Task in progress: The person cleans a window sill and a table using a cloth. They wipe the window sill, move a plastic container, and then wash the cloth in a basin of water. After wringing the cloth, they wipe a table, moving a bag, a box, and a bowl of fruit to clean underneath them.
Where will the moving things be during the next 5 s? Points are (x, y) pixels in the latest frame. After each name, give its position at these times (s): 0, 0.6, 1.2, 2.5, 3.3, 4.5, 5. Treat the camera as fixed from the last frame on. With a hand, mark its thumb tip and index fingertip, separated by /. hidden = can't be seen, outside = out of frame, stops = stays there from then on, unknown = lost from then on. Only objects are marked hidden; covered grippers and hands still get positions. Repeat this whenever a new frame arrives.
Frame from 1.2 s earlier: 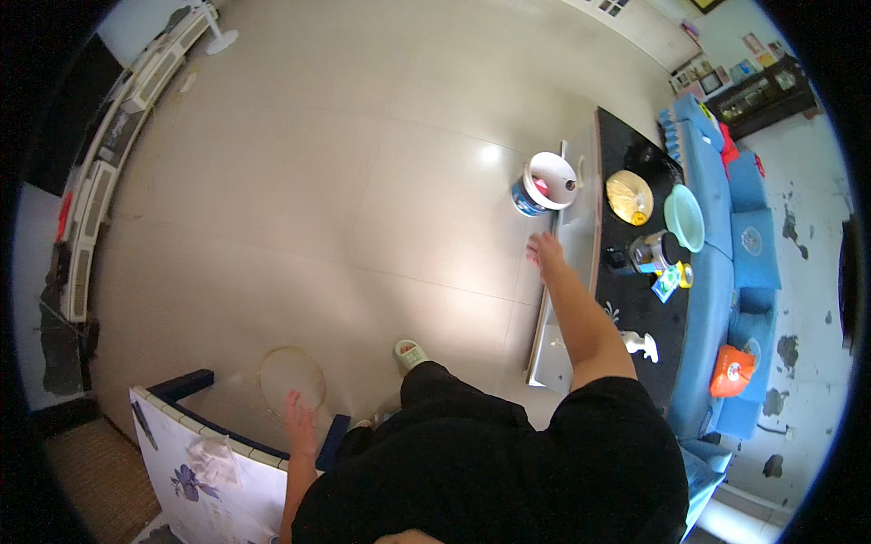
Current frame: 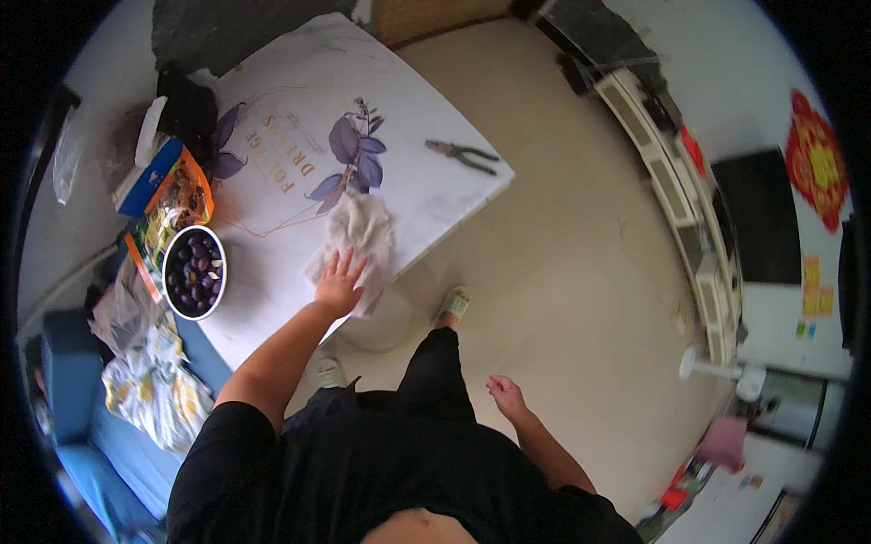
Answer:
beige cleaning cloth: (355, 248) (358, 233) (309, 177) (330, 37) (324, 113) stops
green-handled pliers: (460, 154) (454, 157) (396, 115) (379, 116) (373, 105) (385, 99) (385, 99)
white floral table cover: (320, 166) (320, 166) (320, 166) (320, 166) (320, 166) (310, 184) (315, 181)
left hand: (361, 293)/(360, 259) (379, 254)/(346, 238) (338, 185)/(306, 184) (354, 38)/(346, 28) (323, 215)/(302, 217) (329, 337)/(341, 342) (332, 341)/(341, 351)
right hand: (489, 384)/(492, 379) (483, 182)/(479, 156) (417, 133)/(412, 110) (396, 125)/(391, 106) (394, 118)/(386, 97) (496, 167)/(508, 174) (497, 166)/(507, 160)

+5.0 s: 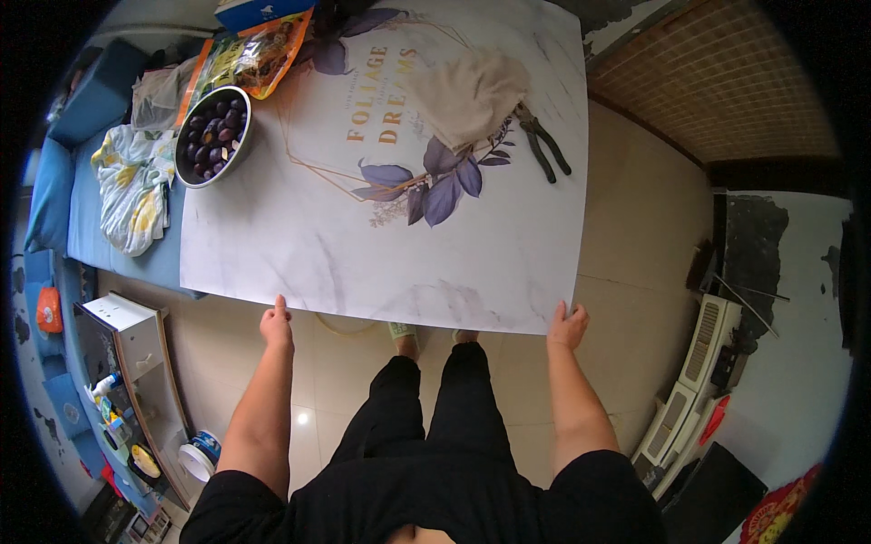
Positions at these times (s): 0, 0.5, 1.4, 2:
beige cleaning cloth: (468, 95) (468, 95) (468, 95) (466, 120)
green-handled pliers: (539, 139) (538, 134) (337, 173) (343, 176)
left hand: (279, 297)/(280, 310) (351, 255)/(318, 248) stops
right hand: (563, 302)/(577, 305) (539, 164)/(559, 143) (357, 193)/(349, 163) (437, 131)/(449, 96)

